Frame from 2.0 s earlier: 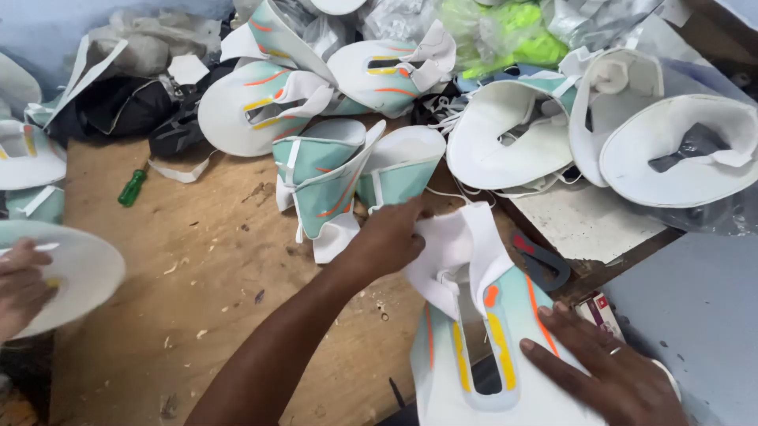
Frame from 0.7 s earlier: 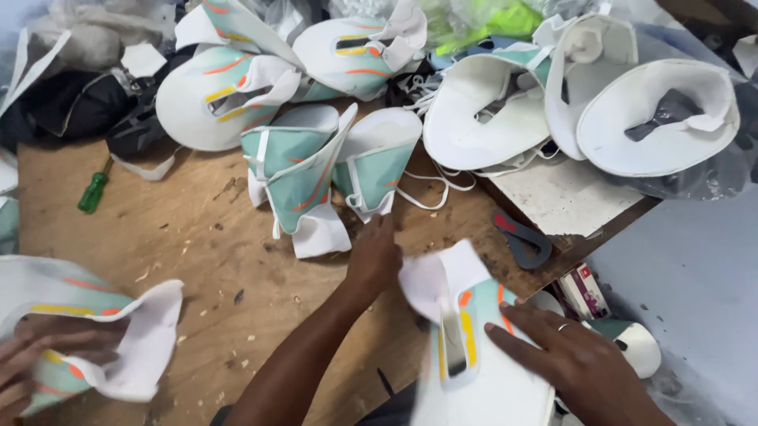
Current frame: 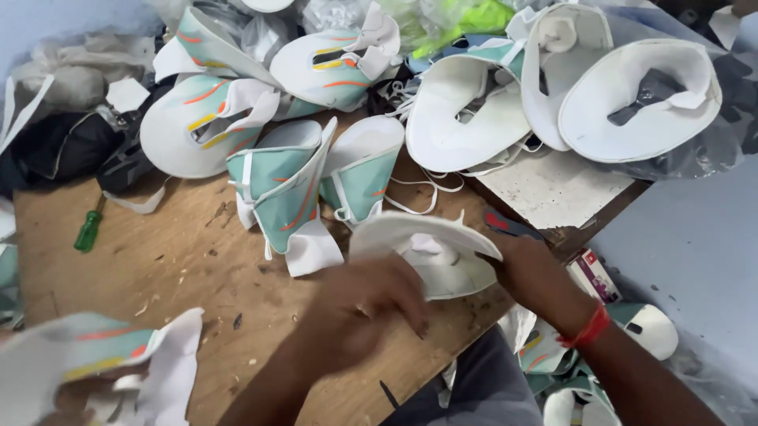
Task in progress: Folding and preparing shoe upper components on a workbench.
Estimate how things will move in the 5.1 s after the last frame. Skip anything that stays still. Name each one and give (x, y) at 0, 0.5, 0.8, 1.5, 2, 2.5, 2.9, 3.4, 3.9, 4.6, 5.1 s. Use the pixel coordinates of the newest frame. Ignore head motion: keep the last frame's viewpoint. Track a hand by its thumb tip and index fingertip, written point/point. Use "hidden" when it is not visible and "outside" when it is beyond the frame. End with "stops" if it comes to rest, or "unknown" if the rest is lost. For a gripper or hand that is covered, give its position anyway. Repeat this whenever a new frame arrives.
white and mint shoe upper: (426, 254) (405, 253) (402, 249) (390, 243) (395, 243) (406, 254) (437, 235) (449, 246) (449, 251) (442, 228) (460, 232)
left hand: (392, 307)/(407, 314) (408, 279)/(413, 255) (408, 271)/(411, 254) (402, 256)/(402, 251) (399, 257)/(400, 250) (414, 289)/(415, 264) (414, 290)/(417, 253) (421, 286)/(423, 259) (423, 282)/(425, 257) (445, 289)/(436, 257) (448, 286)/(441, 257)
right hand: (491, 259)/(472, 239) (456, 269)/(453, 263) (446, 268)/(456, 270) (428, 296)/(414, 269) (425, 309)/(417, 279) (417, 298)/(414, 278) (448, 253)/(441, 246) (454, 258)/(451, 245) (451, 271)/(447, 250) (434, 257)/(438, 253) (443, 253)/(437, 242)

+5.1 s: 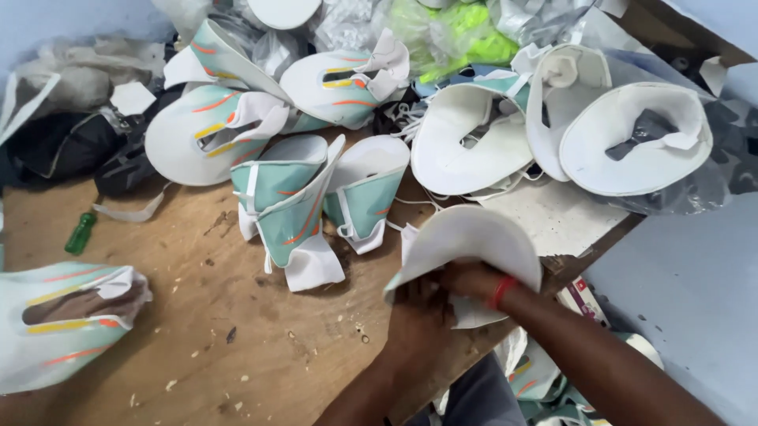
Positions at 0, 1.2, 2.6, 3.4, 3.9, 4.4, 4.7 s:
white and mint shoe upper: (464, 254) (445, 275) (428, 286) (442, 333) (460, 308) (446, 328) (378, 292)
left hand: (451, 310)/(445, 279) (445, 291)/(444, 280) (422, 301)/(425, 287) (429, 271)/(424, 260) (488, 320)/(476, 294) (438, 307)/(434, 293) (411, 304)/(406, 298)
right hand: (444, 273)/(438, 262) (451, 313)/(441, 291) (452, 310)/(439, 285) (445, 314)/(441, 284) (465, 298)/(459, 271) (422, 331)/(430, 292) (404, 314)/(410, 280)

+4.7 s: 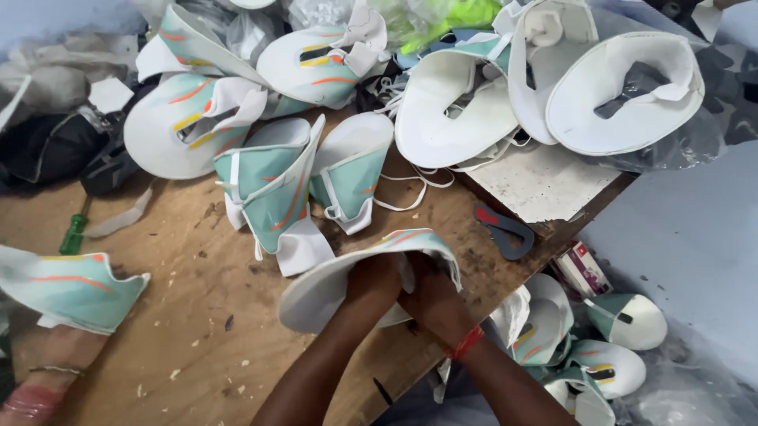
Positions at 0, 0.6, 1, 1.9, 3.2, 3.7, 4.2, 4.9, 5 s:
white and mint shoe upper: (373, 270) (362, 263) (378, 258) (385, 277) (394, 257) (389, 256) (392, 273) (441, 279) (437, 275)
left hand: (405, 278)/(400, 274) (393, 263)/(396, 249) (405, 259)/(405, 244) (418, 273)/(418, 246) (414, 266)/(418, 244) (413, 275)/(414, 250) (452, 327)/(443, 281) (432, 307)/(410, 254) (421, 325)/(416, 257)
right hand: (400, 289)/(404, 256) (422, 277)/(411, 258) (422, 273)/(415, 258) (425, 279)/(419, 262) (428, 301)/(424, 271) (405, 314)/(410, 260) (414, 311)/(401, 281) (418, 389)/(418, 389) (412, 326)/(403, 307)

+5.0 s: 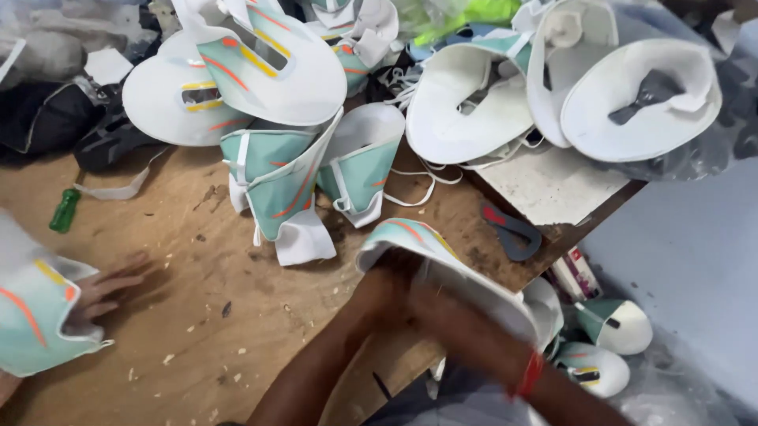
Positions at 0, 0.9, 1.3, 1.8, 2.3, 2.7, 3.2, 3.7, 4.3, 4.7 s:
white and mint shoe upper: (444, 272) (457, 262) (458, 265) (458, 265) (461, 271) (461, 273) (464, 258) (452, 273) (451, 270) (522, 295)
left hand: (425, 321)/(423, 253) (406, 255)/(409, 244) (407, 261)/(409, 249) (404, 263)/(411, 248) (417, 290)/(426, 272) (433, 322)/(422, 274) (442, 333)/(442, 277) (445, 364)/(427, 312) (403, 306)/(406, 288) (458, 289)/(464, 259)
right hand: (418, 322)/(408, 302) (412, 260)/(415, 237) (414, 259)/(419, 237) (419, 250)/(421, 234) (442, 270)/(436, 248) (436, 288)/(425, 263) (456, 259)/(444, 243) (432, 286)/(425, 268) (410, 305)/(398, 288) (408, 362)/(400, 344)

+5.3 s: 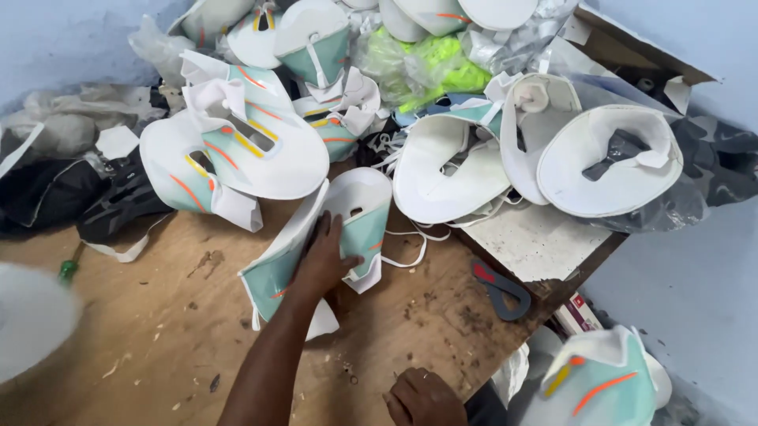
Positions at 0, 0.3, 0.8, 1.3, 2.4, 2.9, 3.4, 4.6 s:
white and mint shoe upper: (359, 225) (342, 144) (353, 300) (437, 391) (416, 407) (395, 378) (270, 312) (376, 310)
left hand: (360, 261)/(338, 213) (346, 169)/(341, 158) (366, 362)/(343, 306) outside/(440, 385) unknown
right hand: (387, 398)/(397, 395) (390, 394)/(398, 389) (412, 381)/(410, 384) (493, 408)/(488, 369) (512, 421)/(473, 402) outside/(484, 387) outside/(463, 417) (411, 373)/(397, 354)

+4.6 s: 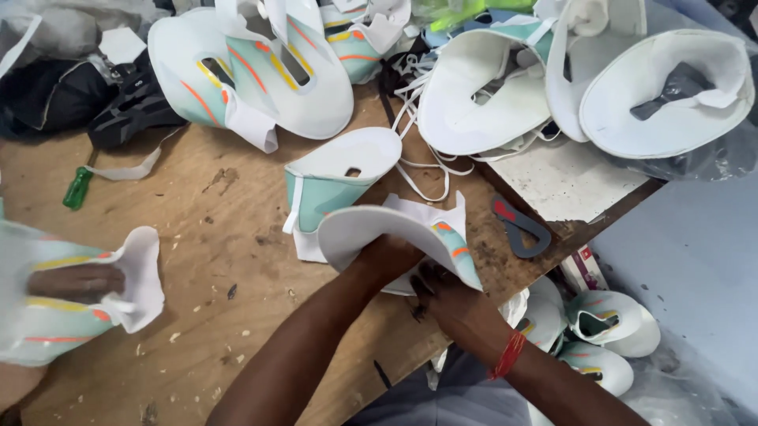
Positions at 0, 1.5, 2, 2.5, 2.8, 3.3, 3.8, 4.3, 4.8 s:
white and mint shoe upper: (400, 243) (451, 232) (466, 241) (458, 217) (469, 217) (475, 239) (465, 256) (468, 258) (459, 263)
left hand: (414, 254)/(419, 248) (420, 261)/(419, 250) (436, 278)/(437, 245) (455, 275)/(444, 244) (454, 277)/(444, 247) (454, 282)/(448, 263) (459, 281)/(457, 259) (461, 293)/(462, 269) (447, 270)/(452, 252)
right hand: (431, 303)/(419, 284) (462, 257)/(450, 235) (454, 259)/(458, 241) (439, 227)/(438, 216) (436, 236)/(436, 227) (456, 259)/(452, 255) (456, 276)/(450, 260) (463, 274)/(455, 261) (443, 281)/(439, 254)

